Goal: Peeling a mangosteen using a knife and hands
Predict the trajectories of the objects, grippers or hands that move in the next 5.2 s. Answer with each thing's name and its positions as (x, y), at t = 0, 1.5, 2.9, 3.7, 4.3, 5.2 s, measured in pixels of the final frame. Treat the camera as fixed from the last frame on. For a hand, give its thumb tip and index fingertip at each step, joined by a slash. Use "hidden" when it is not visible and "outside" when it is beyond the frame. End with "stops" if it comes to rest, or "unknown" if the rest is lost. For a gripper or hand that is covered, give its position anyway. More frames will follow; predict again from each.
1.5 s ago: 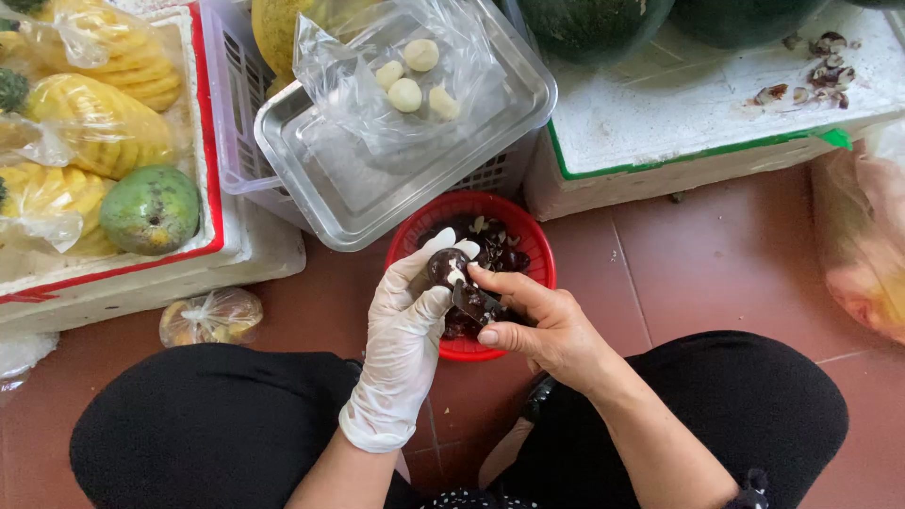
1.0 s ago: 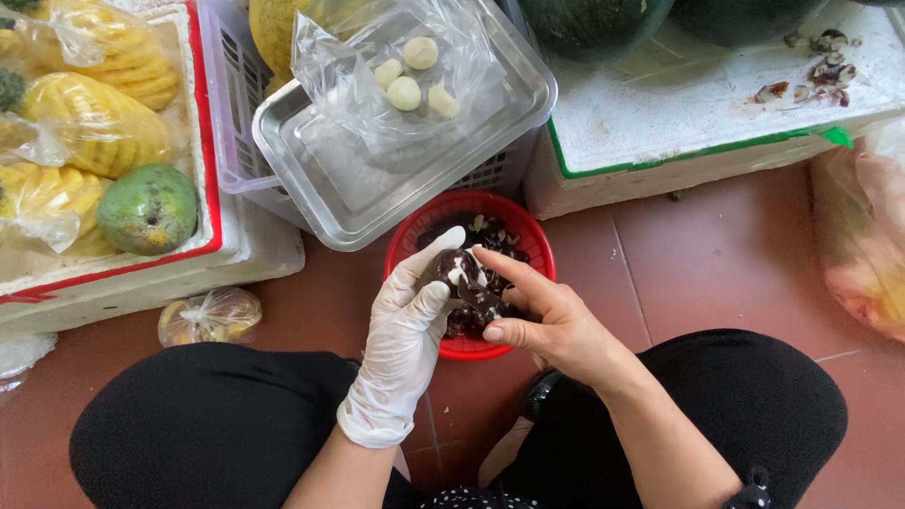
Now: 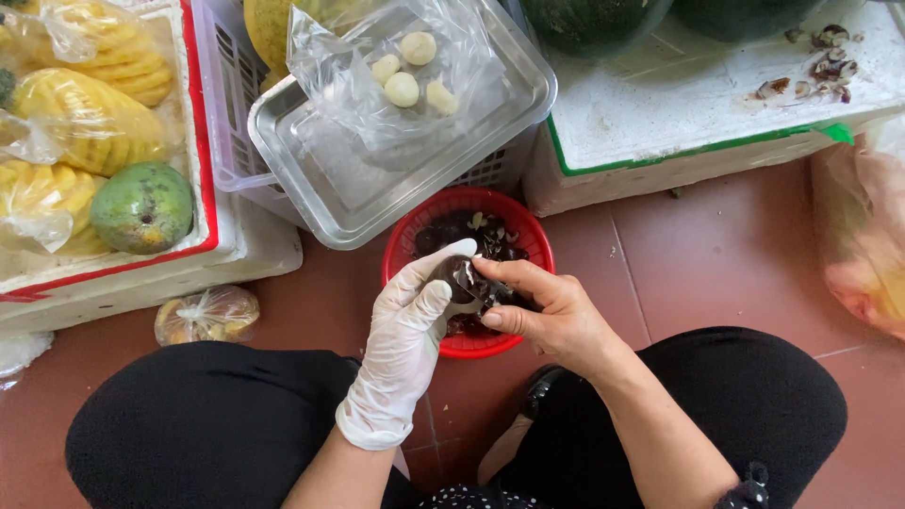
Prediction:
small round dark-skinned fruit with white flesh: (455, 277) (449, 290) (455, 293) (373, 271) (436, 271) (430, 275)
dark-bladed knife with wooden handle: (495, 293) (490, 314) (501, 315) (414, 292) (475, 298) (507, 301)
left hand: (448, 277)/(453, 240) (432, 265)/(461, 266) (431, 268)/(466, 259) (372, 284)/(380, 250) (427, 285)/(430, 245) (415, 280)/(428, 236)
right hand: (486, 318)/(483, 251) (482, 342)/(472, 272) (505, 319)/(480, 277) (428, 309)/(415, 252) (457, 325)/(456, 250) (510, 303)/(485, 257)

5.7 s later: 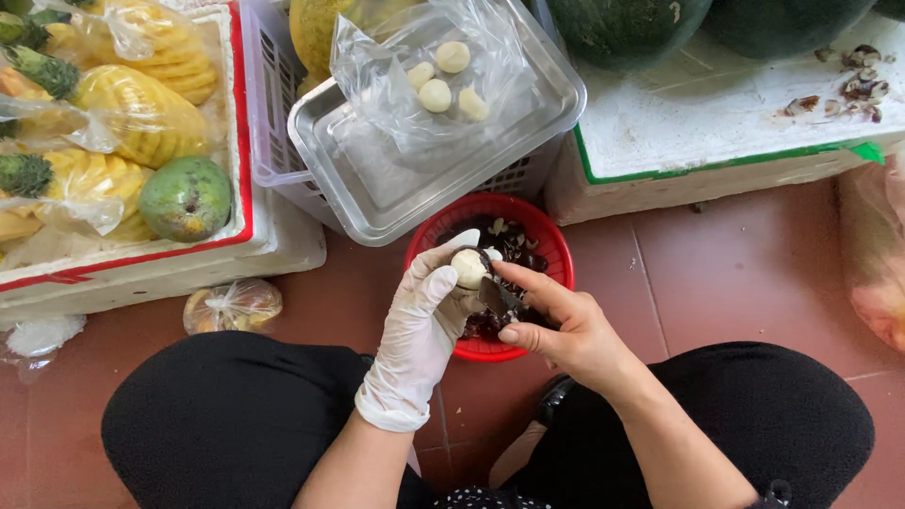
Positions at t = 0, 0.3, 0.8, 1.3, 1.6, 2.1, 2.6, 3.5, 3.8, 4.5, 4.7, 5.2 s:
small round dark-skinned fruit with white flesh: (471, 267) (473, 270) (475, 277) (478, 283) (479, 270) (477, 277) (479, 286) (473, 272) (485, 285) stops
dark-bladed knife with wooden handle: (502, 301) (501, 300) (505, 308) (516, 301) (521, 295) (513, 297) (515, 304) (505, 300) (514, 289) (508, 302) (507, 303) (518, 298)
left hand: (454, 269)/(464, 239) (456, 270)/(468, 242) (456, 272)/(473, 246) (460, 270)/(479, 249) (485, 282)/(472, 232) (477, 287)/(480, 246) (476, 294)/(486, 249) (465, 284)/(468, 241) (483, 294)/(484, 255) (498, 287)/(491, 247) (497, 288)/(489, 249) (495, 296)/(488, 254)
right hand: (500, 337)/(500, 269) (500, 333)/(496, 276) (511, 341)/(504, 277) (506, 327)/(502, 277) (505, 318)/(504, 271) (505, 326)/(503, 273) (519, 322)/(508, 277) (508, 335)/(517, 250) (506, 323)/(521, 239) (512, 335)/(507, 262) (509, 334)/(503, 264) (510, 321)/(506, 271)

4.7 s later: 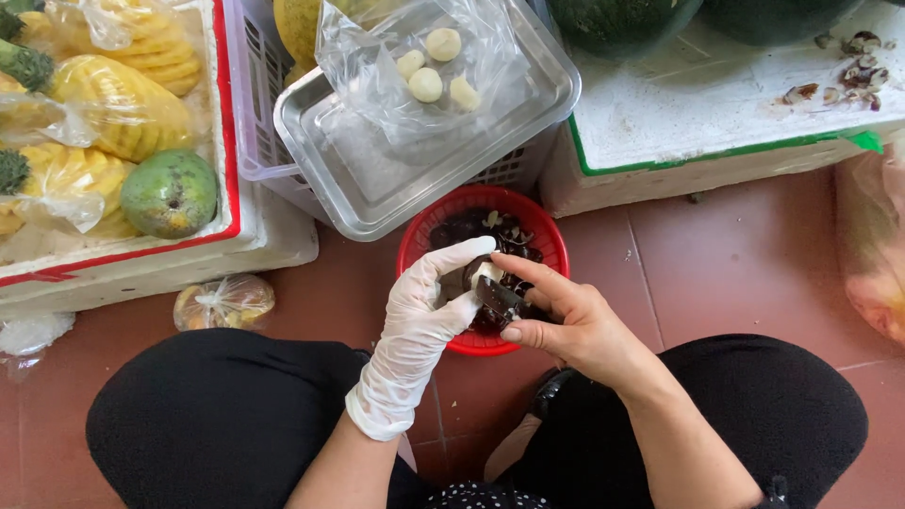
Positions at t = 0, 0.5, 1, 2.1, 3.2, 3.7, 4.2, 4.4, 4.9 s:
dark-bladed knife with wooden handle: (502, 300) (512, 294) (557, 285) (513, 294) (499, 301) (503, 299) (509, 295) (508, 298) (524, 298)
left hand: (491, 284)/(483, 244) (489, 293)/(482, 249) (479, 288)/(477, 240) (465, 271)/(473, 235) (461, 272)/(472, 242) (464, 276)/(475, 246) (467, 274)/(480, 242) (462, 276)/(475, 244) (469, 276)/(483, 243)
right hand: (504, 331)/(497, 259) (504, 318)/(500, 266) (554, 274)/(537, 223) (512, 317)/(501, 265) (505, 334)/(498, 269) (499, 331)/(495, 270) (508, 326)/(501, 272) (512, 332)/(506, 266) (530, 316)/(511, 274)

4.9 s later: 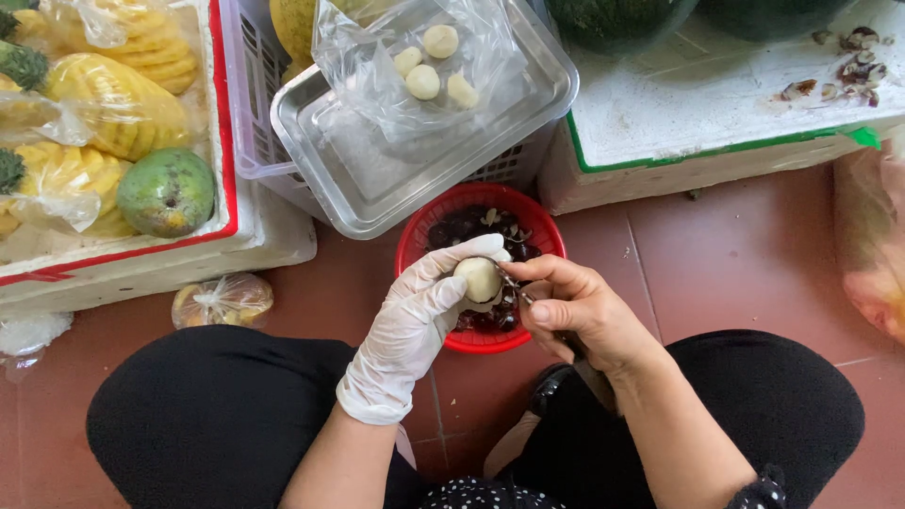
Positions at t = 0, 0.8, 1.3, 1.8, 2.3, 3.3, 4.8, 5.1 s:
dark-bladed knife with wooden handle: (525, 297) (505, 301) (510, 295) (514, 290) (513, 294) (508, 288) (506, 292) (508, 295)
left hand: (470, 275)/(483, 241) (467, 263)/(473, 231) (474, 268)/(483, 241) (493, 288)/(481, 238) (493, 274)/(487, 237) (488, 274)/(480, 241) (485, 282)/(472, 218) (486, 295)/(477, 219)
right hand: (531, 315)/(511, 272) (510, 338)/(507, 250) (507, 321)/(501, 263) (500, 314)/(500, 262) (507, 321)/(501, 264) (496, 317)/(499, 253) (507, 317)/(496, 266) (512, 321)/(499, 266)

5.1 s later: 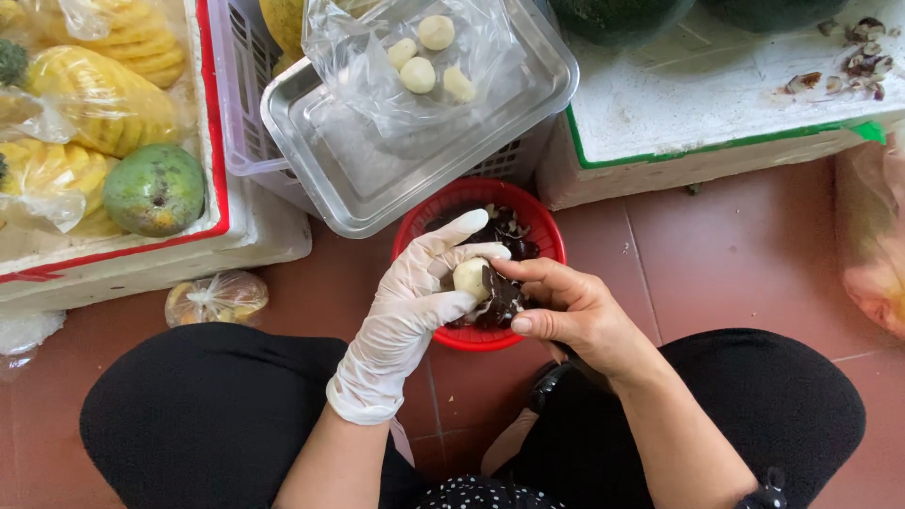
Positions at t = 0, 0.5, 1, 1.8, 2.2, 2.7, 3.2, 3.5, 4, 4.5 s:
left hand: (483, 298)/(474, 219) (479, 269)/(477, 229) (488, 285)/(481, 228) (479, 269)/(476, 229) (480, 285)/(476, 233) (472, 292)/(481, 233) (491, 282)/(480, 238) (482, 283)/(467, 231) (504, 289)/(477, 239) (497, 287)/(469, 238)
right hand: (510, 323)/(497, 267) (503, 315)/(504, 256) (503, 322)/(501, 256) (502, 319)/(503, 254) (509, 320)/(508, 258) (518, 314)/(505, 261) (514, 314)/(501, 266) (519, 336)/(511, 241) (499, 337)/(490, 261) (504, 317)/(494, 263)

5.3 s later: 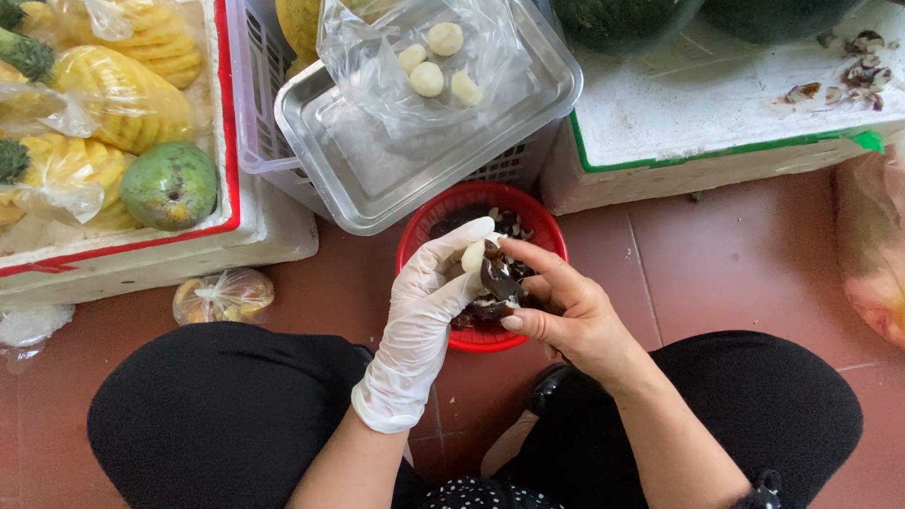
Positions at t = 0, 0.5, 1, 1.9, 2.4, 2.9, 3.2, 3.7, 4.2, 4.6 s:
right hand: (504, 322)/(504, 248) (494, 318)/(490, 246) (503, 305)/(499, 251) (499, 310)/(490, 251) (518, 307)/(495, 258) (496, 322)/(495, 249) (497, 318)/(495, 250) (516, 299)/(499, 250) (497, 313)/(494, 248) (500, 307)/(496, 254)

